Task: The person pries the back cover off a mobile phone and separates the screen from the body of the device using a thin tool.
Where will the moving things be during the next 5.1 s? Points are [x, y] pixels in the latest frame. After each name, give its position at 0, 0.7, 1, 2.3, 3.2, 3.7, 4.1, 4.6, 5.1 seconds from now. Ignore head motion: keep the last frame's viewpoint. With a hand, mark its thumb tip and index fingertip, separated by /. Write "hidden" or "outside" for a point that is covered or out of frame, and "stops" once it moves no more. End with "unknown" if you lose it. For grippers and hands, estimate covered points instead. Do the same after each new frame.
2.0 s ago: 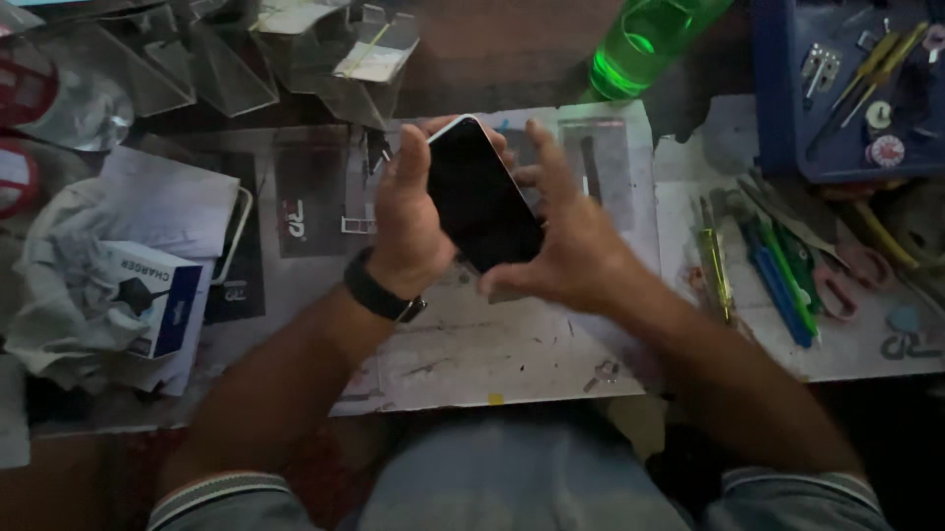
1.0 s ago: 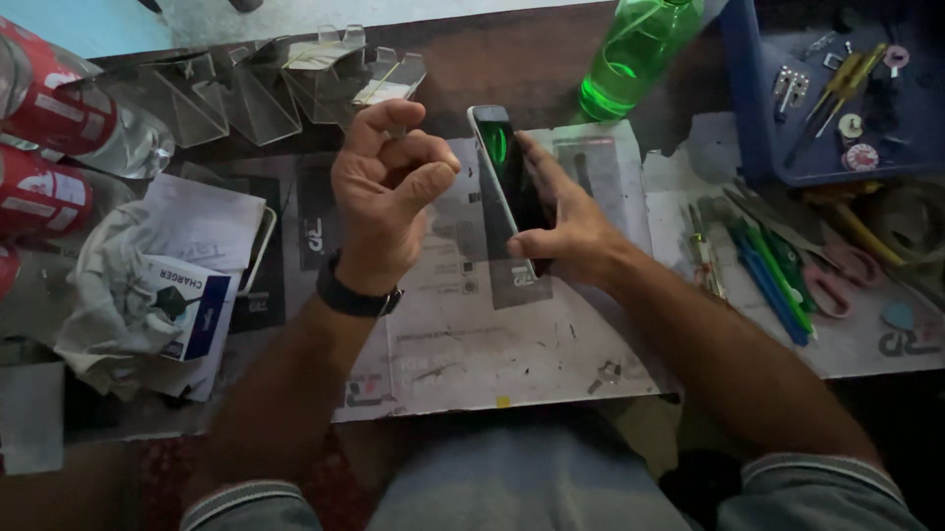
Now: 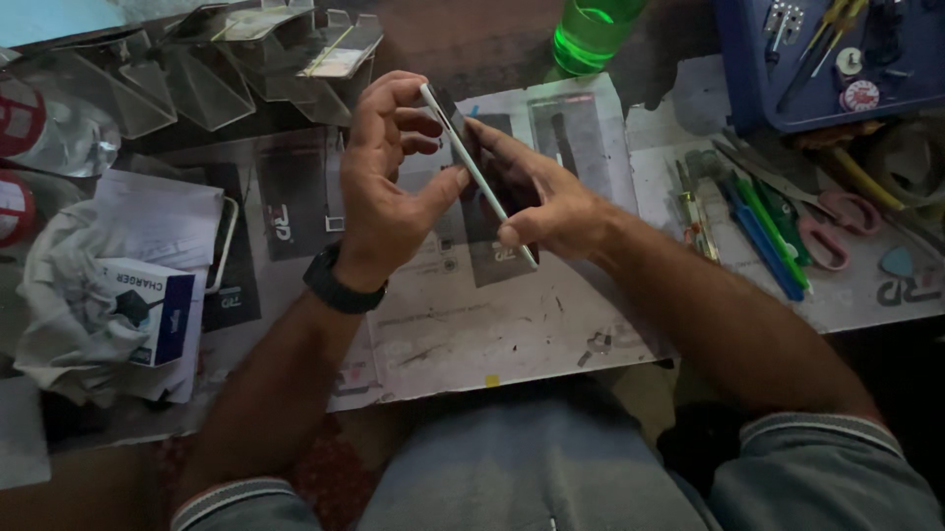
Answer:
mint-green smartphone: [481, 174] [480, 139] [482, 152] [469, 152] [446, 154] [458, 177] [450, 179] [445, 179] [449, 169]
long dark metal blade: [567, 148] [567, 148] [567, 148] [567, 148] [567, 148] [552, 150] [536, 175] [569, 108] [575, 109]
left hand: [461, 175]/[421, 96] [490, 204]/[464, 129] [462, 184]/[468, 135] [408, 176]/[417, 79] [441, 169]/[385, 65] [465, 207]/[416, 81] [454, 218]/[425, 94] [453, 189]/[410, 73] [466, 184]/[428, 80]
right hand: [503, 233]/[463, 128] [496, 191]/[487, 85] [479, 198]/[505, 85] [462, 222]/[471, 95] [542, 159]/[551, 116] [592, 164]/[577, 155] [567, 190]/[556, 147] [539, 138]/[544, 99] [528, 135]/[539, 99]

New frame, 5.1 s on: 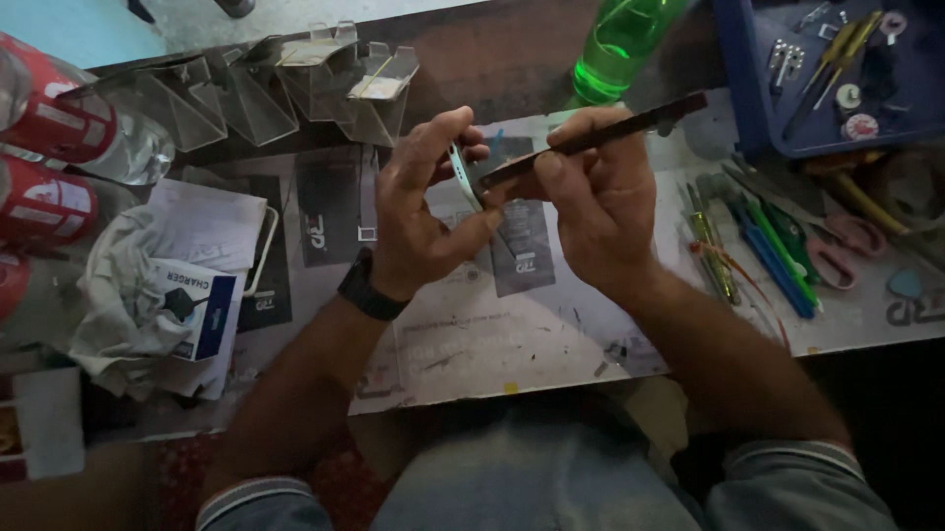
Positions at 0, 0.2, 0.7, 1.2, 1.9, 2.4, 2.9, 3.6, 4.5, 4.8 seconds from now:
mint-green smartphone: [477, 192] [479, 190] [486, 193] [487, 188] [490, 191] [486, 192] [404, 204] [420, 205] [460, 191] [477, 177]
long dark metal blade: [594, 140] [599, 145] [604, 149] [607, 153] [611, 161] [572, 182] stops
light blue plastic pry pick: [905, 283] [905, 283] [905, 283] [905, 283] [905, 283] [905, 283] hidden hidden [492, 166] [495, 168]
left hand: [491, 207]/[462, 113] [492, 207]/[470, 111] [501, 210]/[478, 118] [529, 229]/[488, 115] [531, 226]/[480, 105] [518, 232]/[501, 155] [415, 236]/[416, 222] [427, 238]/[430, 209] [508, 236]/[437, 96] [523, 220]/[461, 87]
right hand: [550, 162]/[561, 131] [550, 170]/[565, 147] [554, 178]/[570, 148] [539, 186]/[557, 157] [544, 187]/[565, 159] [611, 232]/[607, 227] [834, 251]/[825, 252] [868, 277]/[895, 283] [502, 181]/[501, 147] [509, 177]/[512, 149]

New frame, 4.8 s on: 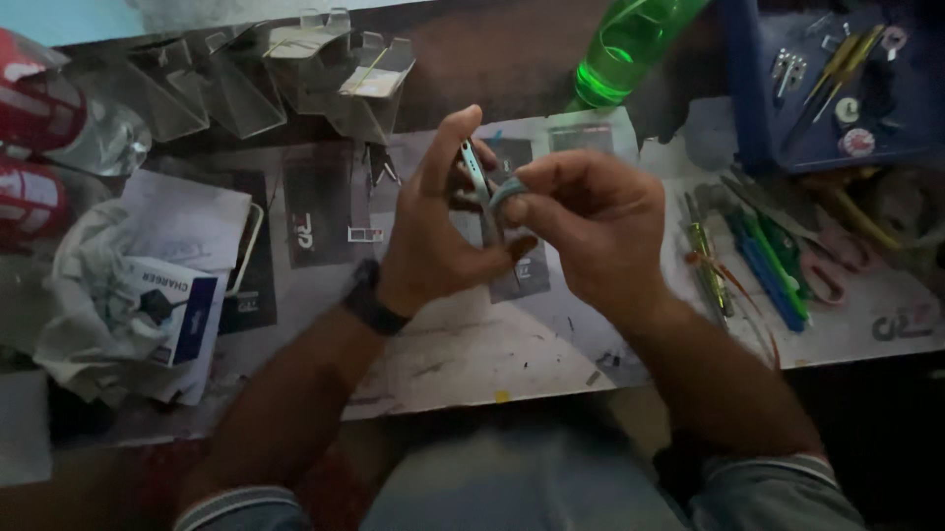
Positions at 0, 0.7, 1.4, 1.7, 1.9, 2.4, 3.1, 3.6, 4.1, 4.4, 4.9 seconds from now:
mint-green smartphone: [486, 199] [507, 220] [506, 217] [502, 215] [500, 215] [495, 206] [484, 223] [484, 220] [486, 211] stops
light blue plastic pry pick: [506, 193] [530, 165] [536, 172] [532, 177] [528, 176] [527, 175] [515, 197] [523, 197] [532, 194] stops
left hand: [530, 243]/[474, 109] [545, 255]/[484, 131] [552, 244]/[487, 129] [545, 240]/[479, 132] [547, 237]/[474, 127] [539, 224]/[479, 126] [502, 223]/[476, 144] [511, 218]/[472, 141] [534, 218]/[474, 135] [536, 217]/[476, 134] [529, 212]/[472, 134]
right hand: [520, 203]/[524, 175] [539, 184]/[541, 154] [534, 192]/[547, 163] [532, 197]/[547, 170] [531, 195]/[543, 171] [535, 185]/[529, 158] [518, 211]/[525, 182] [520, 212]/[534, 189] [526, 209]/[545, 187] [530, 207]/[548, 185] [533, 204]/[543, 182]

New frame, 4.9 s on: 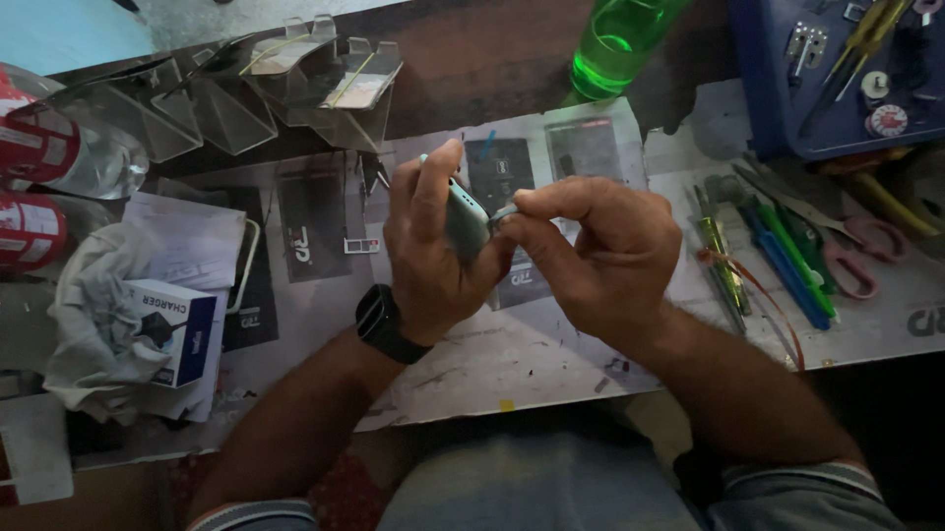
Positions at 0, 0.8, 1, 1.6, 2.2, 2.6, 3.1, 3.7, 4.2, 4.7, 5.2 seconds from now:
light blue plastic pry pick: [503, 212] [491, 215] [485, 229] [491, 216] [497, 220] [500, 219] [505, 214] [512, 209] stops
left hand: [516, 222]/[447, 146] [497, 224]/[450, 145] [491, 229]/[458, 146] [473, 237]/[457, 149] [493, 248]/[460, 160] [503, 239]/[455, 153] [514, 222]/[449, 145] [517, 221]/[455, 142] [524, 219]/[459, 141] [524, 222]/[455, 139] [521, 212]/[456, 138]
right hand: [514, 220]/[522, 197] [502, 220]/[510, 195] [497, 230]/[501, 210] [495, 229]/[500, 191] [499, 231]/[518, 211] [503, 228]/[522, 212] [511, 221]/[525, 206] [518, 216]/[528, 206] stops

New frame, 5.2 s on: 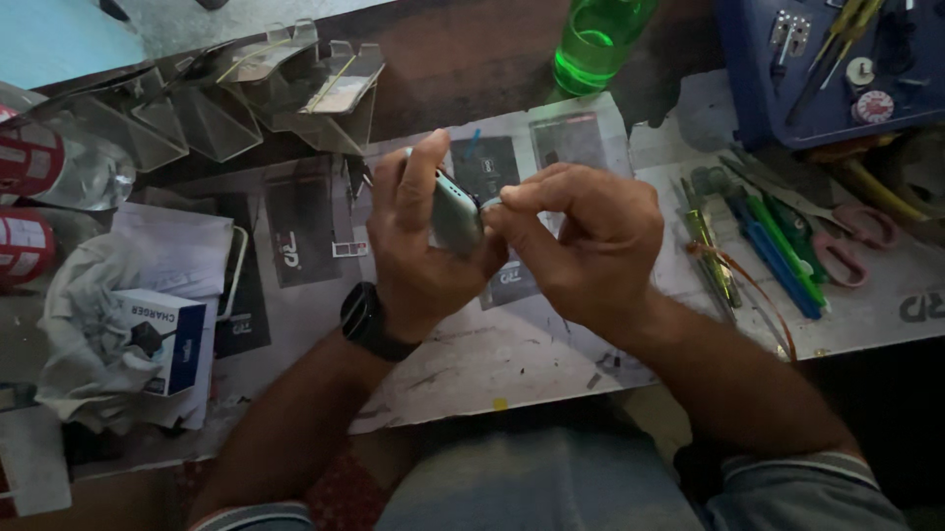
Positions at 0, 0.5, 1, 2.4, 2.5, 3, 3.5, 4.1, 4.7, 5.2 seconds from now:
mint-green smartphone: [456, 215] [458, 214] [456, 212] [445, 206] [442, 205] [453, 220] [429, 223] [455, 228] [454, 229] [457, 221]
light blue plastic pry pick: [492, 204] [492, 200] [490, 200] [478, 197] [475, 197] [484, 196] [453, 225] [474, 204] [481, 197] [485, 192]
left hand: [507, 210]/[437, 137] [509, 212]/[440, 135] [513, 208]/[435, 132] [514, 206]/[414, 121] [506, 203]/[411, 123] [462, 195]/[435, 145] [414, 172]/[407, 137] [464, 229]/[440, 150] [474, 224]/[441, 146] [474, 225]/[442, 145]
right hand: [500, 209]/[511, 195] [501, 206]/[515, 194] [494, 206]/[510, 202] [487, 204]/[493, 191] [489, 204]/[494, 191] [486, 207]/[500, 195] [458, 229]/[471, 223] [486, 211]/[498, 193] [491, 208]/[504, 192] [497, 205]/[508, 187]

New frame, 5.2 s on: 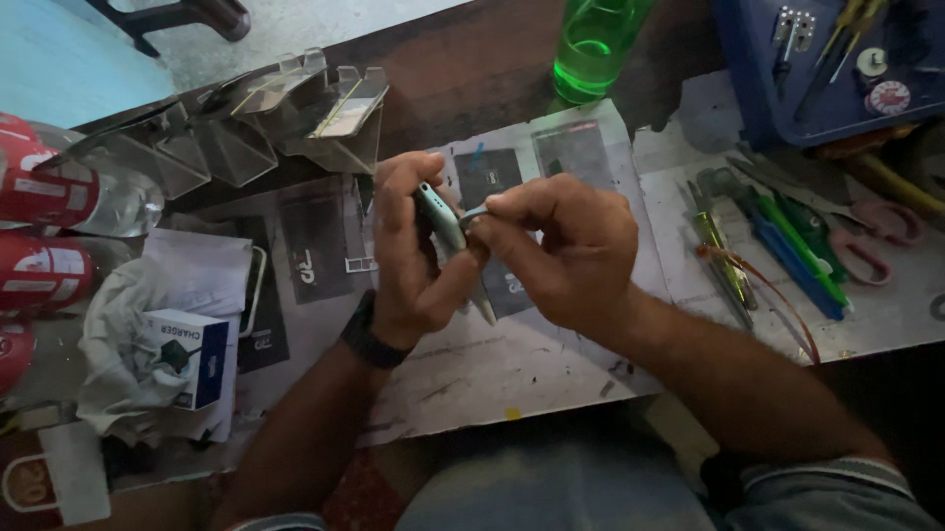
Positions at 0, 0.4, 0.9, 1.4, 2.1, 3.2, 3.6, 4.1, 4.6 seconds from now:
mint-green smartphone: [452, 240] [451, 238] [457, 237] [462, 233] [457, 243] [453, 245] [457, 245] [445, 248] [448, 265]
light blue plastic pry pick: [474, 212] [476, 211] [486, 211] [492, 213] [489, 203] [477, 217] [483, 222] [467, 232] [468, 231]
left hand: [470, 243]/[432, 167] [479, 232]/[432, 161] [492, 238]/[439, 165] [506, 236]/[443, 156] [495, 239]/[439, 175] [485, 238]/[436, 172] [480, 242]/[438, 172] [473, 243]/[424, 172] [451, 285]/[450, 183]
right hand: [487, 224]/[496, 206] [489, 217]/[498, 204] [493, 214]/[507, 206] [497, 214]/[509, 208] [505, 215]/[510, 187] [485, 229]/[499, 215] [498, 232]/[503, 219] [484, 240]/[486, 226] [481, 243]/[487, 220]

